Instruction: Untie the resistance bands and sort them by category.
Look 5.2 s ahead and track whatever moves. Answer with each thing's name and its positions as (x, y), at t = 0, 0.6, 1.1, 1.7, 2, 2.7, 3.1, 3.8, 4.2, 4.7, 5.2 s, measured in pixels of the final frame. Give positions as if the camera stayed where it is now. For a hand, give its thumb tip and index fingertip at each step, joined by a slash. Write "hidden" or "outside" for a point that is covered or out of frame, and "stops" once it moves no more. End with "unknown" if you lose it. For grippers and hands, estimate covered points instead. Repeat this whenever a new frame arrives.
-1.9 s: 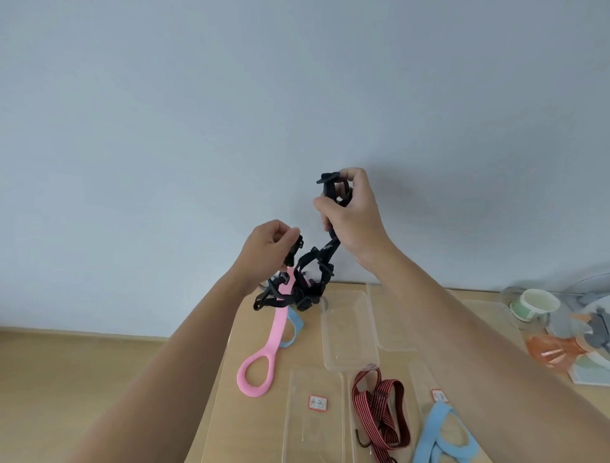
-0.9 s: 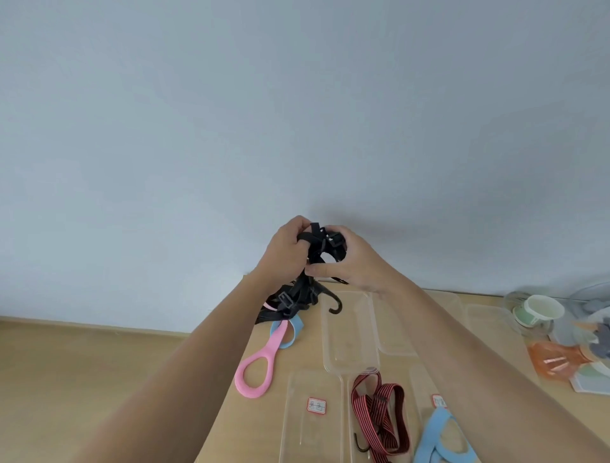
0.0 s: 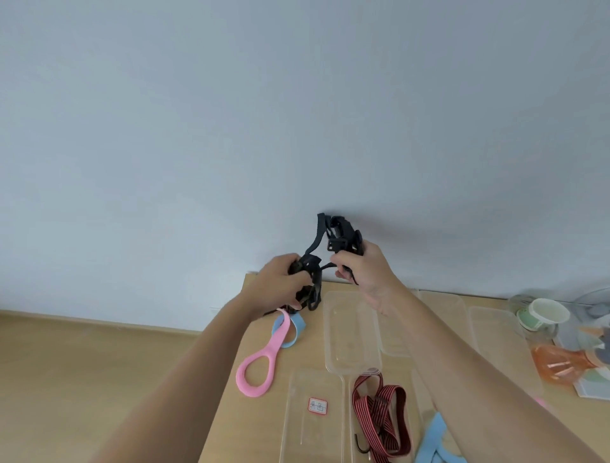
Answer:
large black buckled strap bundle: (326, 250) (311, 240) (300, 245) (304, 307) (316, 351) (310, 438) (310, 429) (299, 425) stops
black resistance band with hooks: (281, 304) (281, 304) (281, 304) (281, 304) (281, 304) (281, 304) (281, 304) (281, 304) (281, 304) (286, 283) (284, 304)
pink loop-handled resistance band: (272, 347) (272, 347) (272, 347) (272, 347) (272, 347) (272, 347) (272, 347) (263, 346) (241, 321) (235, 313) (234, 327)
blue loop-handled resistance band: (292, 327) (292, 327) (292, 327) (292, 327) (292, 327) (292, 327) (292, 327) (271, 346) (255, 329) (248, 296) (234, 327)
left hand: (306, 279)/(304, 281) (284, 220)/(284, 221) (269, 179)/(267, 186) (285, 300)/(277, 258) (315, 377)/(311, 370) (286, 422)/(294, 415) (294, 401)/(289, 392) (288, 314)/(283, 323) (271, 304)/(259, 317) (272, 283)/(276, 296) (279, 309)/(277, 306)
right hand: (333, 262)/(342, 256) (317, 268)/(321, 268) (283, 268)/(287, 266) (292, 286)/(296, 303) (301, 322)/(303, 331) (306, 439)/(316, 424) (315, 418)/(324, 400) (290, 337)/(287, 331) (278, 318)/(284, 328) (290, 301)/(297, 307) (286, 340)/(294, 343)

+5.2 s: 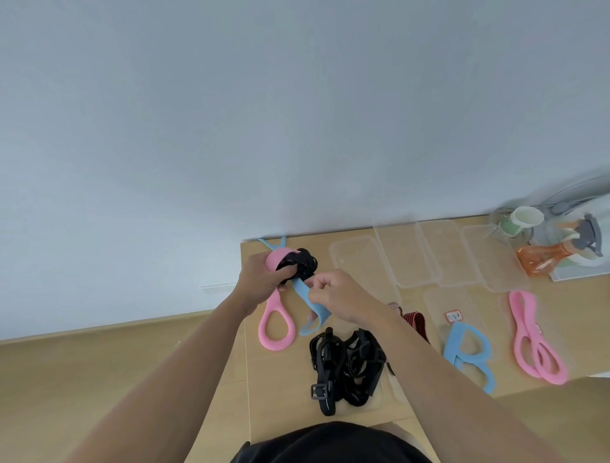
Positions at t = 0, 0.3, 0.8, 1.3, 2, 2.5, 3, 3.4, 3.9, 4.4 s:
black resistance band with hooks: (299, 263) (295, 250) (299, 264) (314, 283) (302, 277) (318, 285) (298, 282) (294, 282) stops
pink loop-handled resistance band: (274, 298) (277, 298) (283, 308) (314, 305) (313, 281) (332, 277) (300, 281) (265, 264) (272, 248) (272, 237)
blue loop-handled resistance band: (309, 298) (333, 288) (339, 258) (351, 277) (341, 299) (339, 298) (312, 298) (311, 291) (308, 295) (317, 292)
left hand: (292, 270)/(289, 268) (281, 252)/(286, 248) (295, 264)/(297, 263) (304, 223)/(311, 241) (289, 259)/(293, 265) (279, 232)/(282, 244) (260, 251)/(255, 255) (252, 250)/(245, 253) (258, 248)/(254, 253) (258, 238)/(255, 246)
right hand: (313, 298)/(325, 299) (337, 289)/(351, 290) (360, 260)/(363, 260) (336, 264)/(347, 275) (334, 279)/(358, 287) (338, 278)/(360, 283) (310, 262)/(310, 262) (307, 253)/(305, 261) (313, 255)/(320, 269) (309, 252)/(307, 258)

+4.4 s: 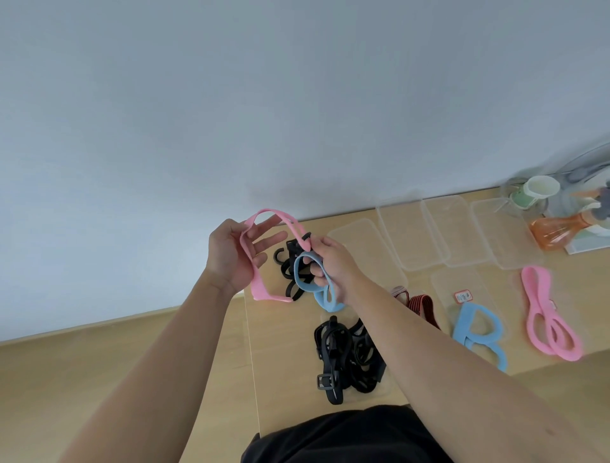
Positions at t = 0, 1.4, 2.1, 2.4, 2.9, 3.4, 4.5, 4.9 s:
black resistance band with hooks: (294, 268) (299, 269) (305, 263) stops
pink loop-handled resistance band: (252, 243) (278, 240) (292, 222) (342, 247) (371, 205) (503, 335) (509, 318) (593, 308)
blue loop-handled resistance band: (319, 281) (322, 283) (324, 278) (369, 276) (477, 252) (552, 282) (475, 308) (472, 309)
left hand: (252, 230)/(249, 239) (282, 230)/(293, 239) (299, 193)/(311, 193) (355, 217)/(365, 209) (363, 157)/(378, 173) (550, 248)/(509, 270) (539, 273)/(511, 270) outside/(581, 258)
right hand: (308, 241)/(306, 247) (302, 249)/(305, 259) (330, 276)/(325, 241) (382, 271)/(385, 252) (559, 224)/(531, 233) outside (508, 311)/(493, 292) (592, 304)/(586, 298)

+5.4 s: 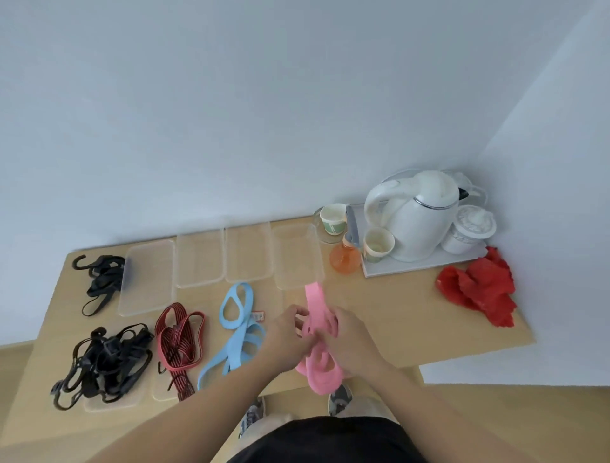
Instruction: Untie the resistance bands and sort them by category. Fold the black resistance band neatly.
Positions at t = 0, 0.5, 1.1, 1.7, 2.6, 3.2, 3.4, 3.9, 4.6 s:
black resistance band with hooks: (103, 278) (103, 278) (103, 278) (109, 272) (63, 256) (18, 232) (9, 233) (23, 272) (33, 299)
pink loop-handled resistance band: (320, 336) (315, 338) (299, 330) stops
left hand: (316, 331)/(309, 315) (300, 344)/(291, 326) (94, 315)/(95, 314) (90, 269)/(98, 256) (13, 222)/(55, 245) outside outside outside outside
right hand: (318, 325)/(321, 314) (317, 338)/(325, 336) (134, 311)/(143, 309) (90, 303)/(90, 290) (66, 268)/(69, 273) (1, 261)/(51, 209) (11, 263)/(23, 236) outside/(22, 306) (100, 336)/(113, 329)

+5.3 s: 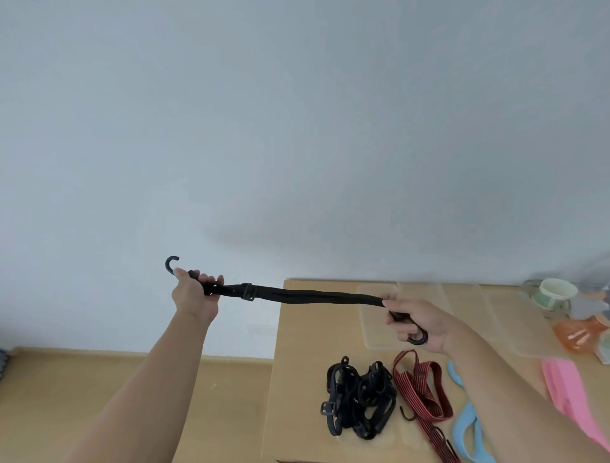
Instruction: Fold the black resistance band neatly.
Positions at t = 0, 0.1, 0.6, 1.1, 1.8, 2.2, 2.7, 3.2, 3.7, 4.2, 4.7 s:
black resistance band with hooks: (297, 296) (298, 294) (330, 280) (340, 328) (407, 306) (444, 277) (448, 270) (442, 266) (490, 221) (550, 186) (546, 212)
left hand: (184, 271)/(201, 276) (186, 270)/(199, 270) (238, 245)/(230, 257) (304, 239)/(299, 251) (403, 232)/(429, 244) (442, 232)/(456, 232) (447, 258)/(437, 273) (436, 235)/(438, 243) (485, 192)/(486, 194) (567, 152)/(554, 181) (556, 152)/(550, 170)
right hand: (384, 305)/(381, 303) (390, 304)/(391, 297) (439, 292)/(415, 279) (428, 281)/(419, 295) (400, 287)/(409, 291) (425, 274)/(443, 288) (437, 273)/(452, 277) (455, 250)/(460, 266) (476, 209)/(471, 211) (517, 173)/(507, 201) (516, 214)/(556, 241)

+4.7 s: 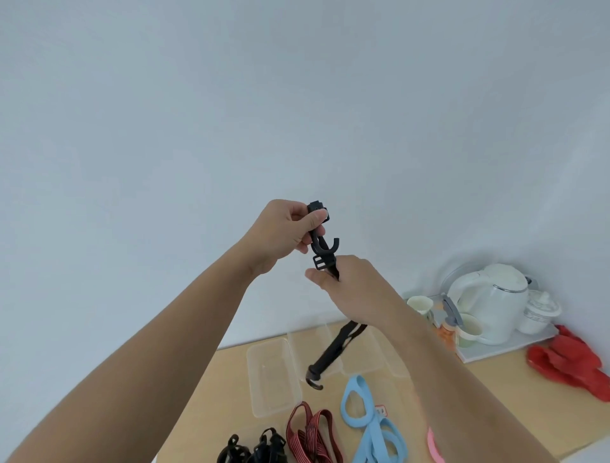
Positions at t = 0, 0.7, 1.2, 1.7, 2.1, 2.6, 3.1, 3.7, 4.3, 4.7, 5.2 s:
black resistance band with hooks: (327, 263) (377, 269) (403, 270) (390, 255) (372, 255) (375, 254) (363, 263) (348, 268) (361, 271) (341, 266) (346, 258)
left hand: (320, 215)/(320, 229) (372, 245)/(367, 257) (390, 267)/(410, 272) (396, 247)/(405, 243) (363, 254)/(374, 252) (366, 259)/(378, 251) (374, 247)/(366, 270) (358, 269)/(354, 279) (359, 270)/(352, 276) (344, 267)/(342, 278) (344, 254)/(357, 258)
right hand: (308, 267)/(339, 285) (370, 283)/(389, 283) (409, 253)/(407, 246) (379, 251)/(378, 274) (366, 282)/(370, 307) (373, 277)/(382, 240) (379, 279)/(376, 274) (364, 290)/(373, 290) (374, 276)/(377, 261) (357, 237)/(359, 265) (351, 269)/(351, 300)

